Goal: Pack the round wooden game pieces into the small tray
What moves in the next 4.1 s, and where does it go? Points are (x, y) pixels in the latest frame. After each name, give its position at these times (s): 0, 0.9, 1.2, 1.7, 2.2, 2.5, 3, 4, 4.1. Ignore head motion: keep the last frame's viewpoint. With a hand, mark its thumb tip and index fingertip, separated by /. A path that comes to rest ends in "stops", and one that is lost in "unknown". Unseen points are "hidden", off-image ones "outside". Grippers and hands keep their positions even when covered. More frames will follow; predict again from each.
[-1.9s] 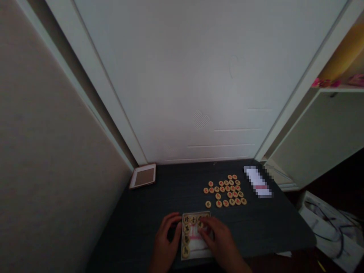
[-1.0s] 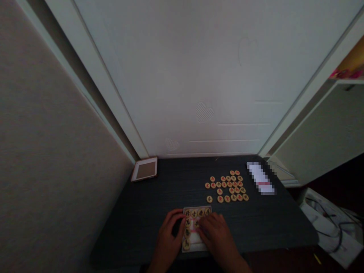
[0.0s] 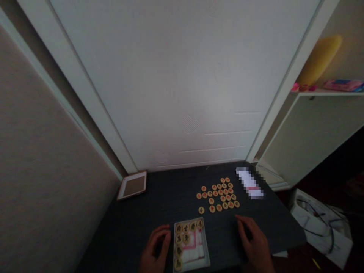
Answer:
round wooden game piece: (230, 185) (230, 185) (231, 185) (231, 185) (231, 185) (234, 189) (234, 189) (210, 226) (206, 229)
left hand: (170, 236)/(170, 235) (168, 227)/(168, 227) (164, 227)/(166, 227) (167, 228)/(166, 226) (164, 229)/(163, 227) (165, 229)/(165, 228) (166, 228)/(167, 227) (187, 228)/(190, 234) (191, 228)/(194, 231)
right hand: (239, 225)/(236, 219) (242, 193)/(233, 185) (240, 194)/(229, 186) (236, 188)/(230, 186) (234, 187)/(231, 187) (237, 192)/(233, 188) (236, 190)/(232, 188) (211, 233)/(207, 222) (207, 235)/(204, 224)

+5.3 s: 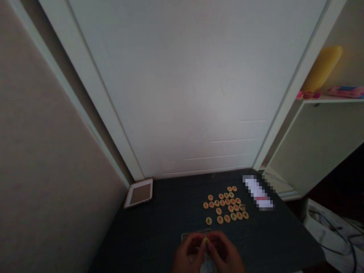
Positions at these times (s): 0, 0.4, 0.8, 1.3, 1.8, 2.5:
round wooden game piece: (206, 241) (207, 240) (207, 237) (213, 244) (214, 247) (196, 262)
left hand: (207, 242)/(207, 243) (206, 243)/(208, 239) (207, 236)/(208, 233) (209, 243)/(212, 241) (188, 244)/(190, 240) (186, 255)/(185, 257)
right hand: (208, 246)/(204, 242) (207, 240)/(206, 240) (209, 243)/(206, 235) (215, 244)/(212, 239) (213, 248)/(212, 244) (202, 263)/(197, 262)

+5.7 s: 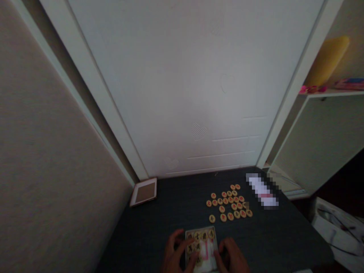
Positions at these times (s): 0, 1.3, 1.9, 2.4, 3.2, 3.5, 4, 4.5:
left hand: (194, 252)/(192, 242) (191, 250)/(192, 243) (206, 204)/(207, 205) (222, 199)/(223, 199) (224, 198)/(222, 199) (221, 195)/(221, 196) (229, 198)/(229, 198) (245, 203)/(247, 205)
right hand: (217, 249)/(219, 254) (219, 253)/(221, 259) (236, 233)/(235, 240) (249, 221)/(247, 225) (254, 216)/(253, 214) (255, 216)/(253, 214) (255, 215)/(252, 213) (258, 213)/(247, 202)

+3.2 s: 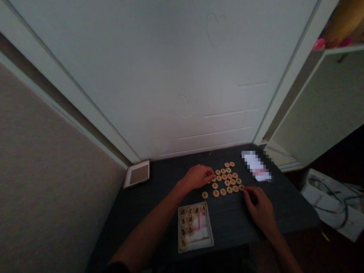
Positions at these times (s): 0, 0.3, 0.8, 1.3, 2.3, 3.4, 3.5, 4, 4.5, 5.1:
round wooden game piece: (238, 180) (238, 180) (238, 180) (238, 180) (228, 194) (190, 211) (195, 210) (203, 215) (203, 215) (197, 222)
left hand: (215, 178)/(214, 179) (213, 175)/(212, 176) (221, 178)/(221, 177) (237, 181)/(238, 183) (209, 203)/(211, 199) (180, 220)/(183, 211) (174, 217)/(178, 210) (177, 217)/(179, 212) stops
right hand: (245, 194)/(244, 191) (246, 193)/(244, 191) (246, 192)/(243, 190) (249, 189)/(239, 180) (230, 205)/(228, 195) (190, 214)/(190, 210) (195, 213)/(195, 208) (201, 219)/(202, 215) (201, 217)/(199, 211) (197, 223)/(195, 224)

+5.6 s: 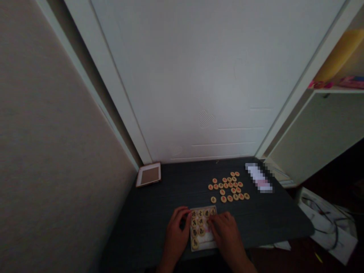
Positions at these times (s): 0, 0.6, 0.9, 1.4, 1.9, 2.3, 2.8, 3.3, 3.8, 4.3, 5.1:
left hand: (191, 214)/(192, 212) (190, 214)/(192, 213) (191, 214)/(192, 213) (192, 214)/(192, 213) (193, 215)/(194, 214) (194, 217)/(195, 211) (198, 222)/(198, 209) (196, 222)/(197, 209) (198, 224)/(199, 211) (196, 218)/(196, 205) (225, 185)/(225, 184)
right hand: (211, 222)/(208, 221) (213, 227)/(208, 223) (212, 221)/(205, 217) (214, 224)/(205, 216) (212, 223)/(206, 218) (219, 226)/(215, 220) (215, 226)/(209, 219) (214, 224)/(208, 217) (212, 222)/(210, 218) (216, 218)/(214, 215) (241, 209)/(238, 209)

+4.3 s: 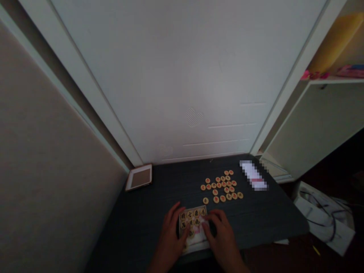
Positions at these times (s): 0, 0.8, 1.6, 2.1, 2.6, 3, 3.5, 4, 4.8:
round wooden game piece: (214, 186) (214, 184) (213, 183) (210, 179) (204, 183) (204, 196) (204, 208) (203, 224) (204, 221)
left hand: (185, 223)/(186, 209) (217, 186)/(218, 184) (216, 184)/(217, 184) (214, 180)/(213, 176) (208, 186)/(207, 181) (206, 197)/(205, 195) (205, 212)/(207, 205) (184, 224)/(187, 217) (185, 231)/(185, 220)
right hand: (206, 222)/(205, 219) (233, 212)/(230, 211) (233, 211)/(230, 212) (234, 212)/(231, 212) (232, 212)/(230, 213) (228, 213)/(226, 211) (208, 213)/(206, 208) (203, 226)/(201, 222) (203, 231)/(200, 230)

